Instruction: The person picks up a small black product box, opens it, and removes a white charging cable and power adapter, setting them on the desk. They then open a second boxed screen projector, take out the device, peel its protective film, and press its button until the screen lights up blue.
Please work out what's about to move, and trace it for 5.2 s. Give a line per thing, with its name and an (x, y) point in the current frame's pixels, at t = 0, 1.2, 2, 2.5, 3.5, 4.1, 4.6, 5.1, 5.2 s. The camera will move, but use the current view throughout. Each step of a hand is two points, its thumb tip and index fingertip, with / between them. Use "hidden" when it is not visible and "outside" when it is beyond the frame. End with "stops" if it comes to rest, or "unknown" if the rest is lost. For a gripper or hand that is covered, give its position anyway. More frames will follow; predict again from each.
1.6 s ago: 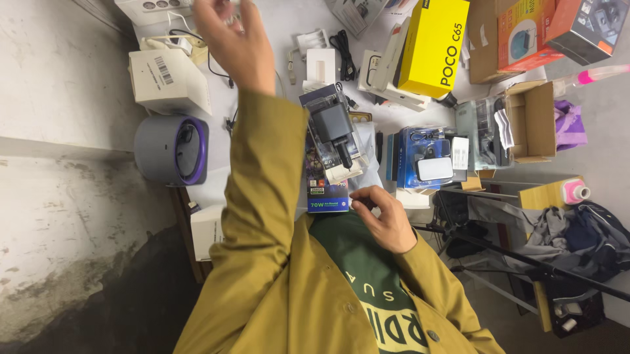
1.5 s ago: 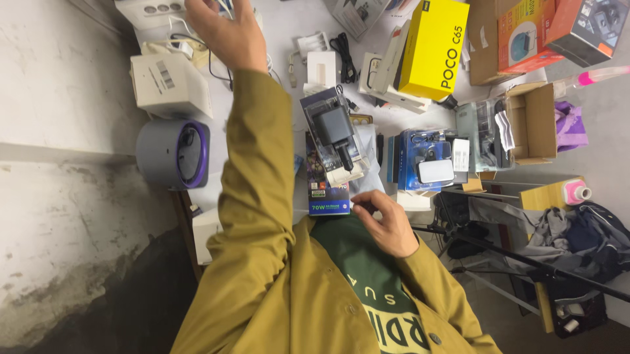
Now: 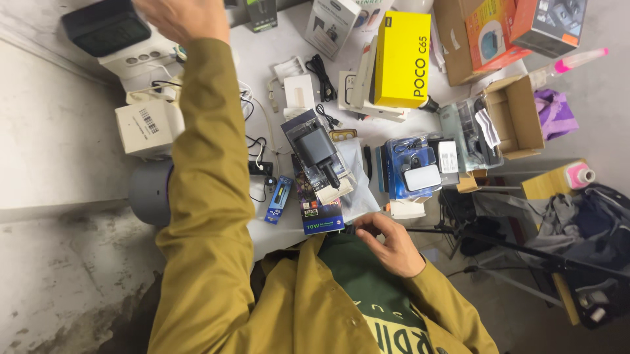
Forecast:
black product box base: hidden (394, 256) (408, 219) (428, 212) (428, 199) (431, 198) (411, 209) (407, 223) (410, 225)
black printed box lid: hidden (393, 254) (408, 219) (427, 211) (428, 196) (434, 199) (413, 210) (411, 224) (414, 226)
left hand: outside (358, 248)/(397, 218) (411, 253)/(396, 189) (437, 238)/(414, 181) (386, 205)/(415, 178) (363, 194)/(397, 160) (366, 181)/(405, 178) (359, 197)/(386, 176) (362, 198)/(387, 174)
right hand: (358, 233)/(357, 224) (418, 264)/(405, 211) (427, 231)/(429, 192) (464, 235)/(441, 173) (458, 233)/(446, 184) (420, 248)/(472, 196) (413, 261)/(447, 213) (420, 276)/(454, 223) (421, 278)/(454, 225)

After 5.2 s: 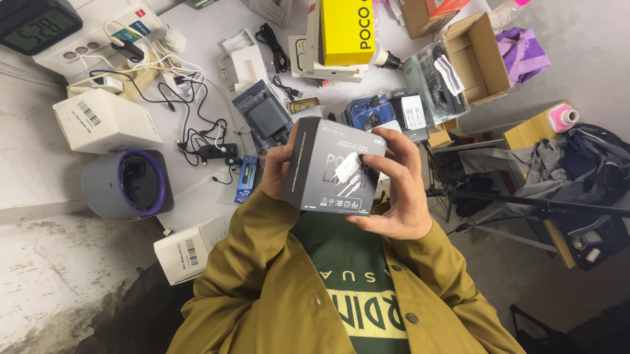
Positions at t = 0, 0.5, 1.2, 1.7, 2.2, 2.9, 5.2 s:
black product box base: (335, 166) (342, 166) (353, 142) (348, 144) (349, 144) (348, 141) (264, 141)
black printed box lid: (340, 167) (347, 167) (363, 139) (359, 141) (361, 140) (362, 135) hidden
left hand: (287, 146)/(317, 120) (290, 144)/(319, 128) (330, 180)/(327, 109) (325, 176)/(318, 108) (326, 181)/(313, 106) (319, 177)/(312, 106) (229, 160)/(262, 128)
right hand: (346, 218)/(368, 156) (353, 217)/(376, 156) (381, 195)/(392, 132) (373, 194)/(383, 137) (379, 191)/(388, 135) (380, 184)/(396, 127) unknown

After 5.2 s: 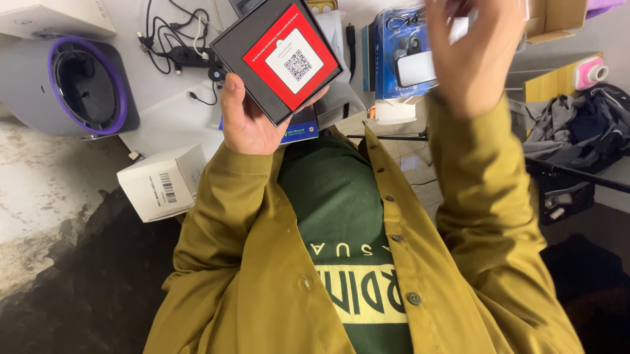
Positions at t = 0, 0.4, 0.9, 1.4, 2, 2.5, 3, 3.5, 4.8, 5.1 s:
black product box base: (277, 59) (283, 59) (288, 61) (313, 78) (355, 111) (349, 117) (339, 101) (335, 98) (346, 94) (347, 91)
red and white paper cards: (290, 59) (300, 64) (304, 69) (337, 88) (383, 132) (381, 141) (441, 89) (442, 61) (475, 71) (475, 71)
dark gray square foam sheet: hidden hidden hidden hidden hidden hidden (346, 102) (339, 100) (362, 106) (363, 104)
left hand: (228, 81)/(274, 39) (230, 78)/(271, 37) (236, 81)/(279, 40) (284, 100)/(298, 52) (343, 136)/(342, 78) (337, 139)/(335, 86) (326, 114)/(321, 70) (317, 113)/(316, 73) (346, 134)/(324, 77) (345, 133)/(324, 75)

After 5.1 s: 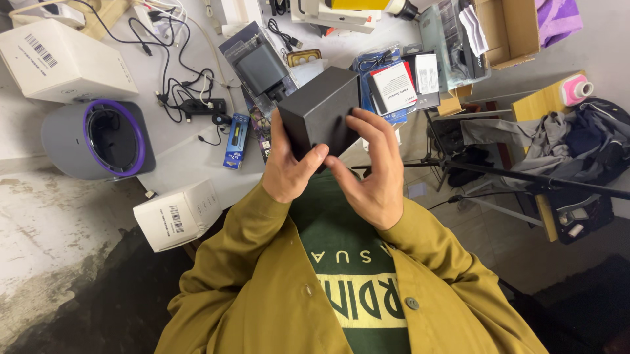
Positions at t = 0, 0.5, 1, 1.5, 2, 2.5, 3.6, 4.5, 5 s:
black product box base: (319, 114) (319, 116) (323, 115) (321, 116) (299, 108) (300, 108) (334, 126) stops
dark gray square foam sheet: (332, 123) (331, 127) (338, 129) (339, 141) (386, 111) (404, 87) (385, 87) stops
white power adapter: hidden hidden hidden (334, 111) (307, 108) (305, 109) (342, 133) (352, 147) (359, 150)
left hand: (322, 149)/(301, 103) (321, 157)/(296, 104) (328, 161)/(297, 103) (318, 158)/(296, 102) (288, 135)/(275, 91) (279, 131)/(274, 87) (323, 157)/(310, 106) (323, 153)/(314, 105) (324, 154)/(317, 106)
right hand: (330, 162)/(353, 122) (335, 184)/(342, 184) (344, 176)/(347, 178) (378, 150)/(386, 128) (400, 127)/(414, 109) (410, 104)/(439, 83) (349, 147)/(348, 113) (352, 157)/(353, 133) (357, 161)/(361, 136)

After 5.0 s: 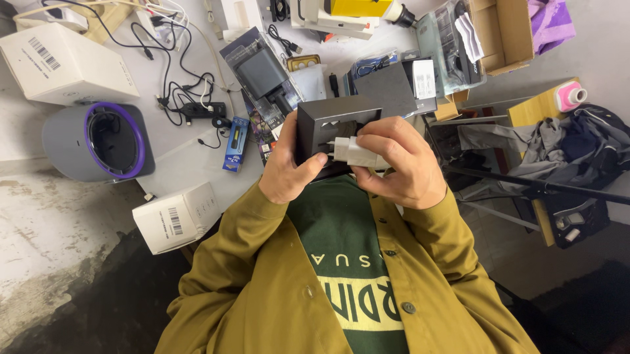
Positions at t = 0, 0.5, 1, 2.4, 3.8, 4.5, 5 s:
black product box base: (337, 133) (308, 121) (296, 119) (204, 116) (282, 106) (302, 115) (329, 121)
white power adapter: (358, 152) (384, 144) (372, 138) (288, 153) (398, 90) stops
coiled white charging cable: hidden (311, 119) (301, 118) (209, 113) (286, 106) (308, 114) hidden
left hand: (324, 157)/(316, 110) (286, 140)/(285, 99) (275, 138)/(276, 99) (191, 150)/(173, 110) (264, 129)/(259, 97) (287, 137)/(278, 97) (327, 158)/(305, 110)
right hand: (357, 164)/(360, 139) (386, 163)/(400, 134) (385, 147)/(369, 102) (295, 163)/(290, 138) (390, 104)/(407, 71) (390, 115)/(400, 101) (341, 123)/(359, 119)

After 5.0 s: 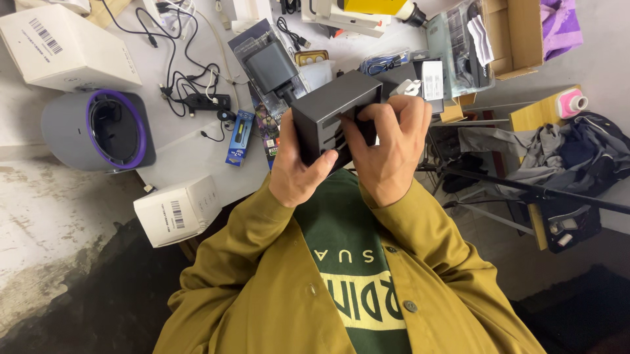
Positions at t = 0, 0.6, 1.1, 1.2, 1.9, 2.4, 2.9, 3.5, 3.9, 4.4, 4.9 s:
black product box base: (335, 118) (343, 123) (331, 120) (331, 119) (333, 119) (333, 124) (336, 122) (331, 125) (330, 126) (325, 125) (313, 117)
coiled white charging cable: hidden hidden (337, 120) (337, 120) (337, 119) (337, 123) (341, 122) (334, 135) (335, 134) (338, 125) (372, 134)
left hand: (331, 155)/(310, 105) (338, 156)/(319, 111) (324, 146)/(311, 106) (324, 146)/(310, 107) (322, 144)/(310, 102) (322, 144)/(309, 102) (327, 144)/(313, 104) (321, 143)/(307, 99) (323, 146)/(307, 98) (317, 142)/(300, 96) (295, 133)/(293, 99)
right hand: (347, 120)/(366, 118) (355, 116)/(369, 122) (340, 124)/(349, 101) (338, 126)/(347, 102) (336, 162)/(337, 143) (352, 150)/(352, 141) (358, 156)/(347, 141) (363, 145)/(335, 120) (353, 147)/(333, 134) (352, 148)/(337, 131) (398, 155)/(381, 140)

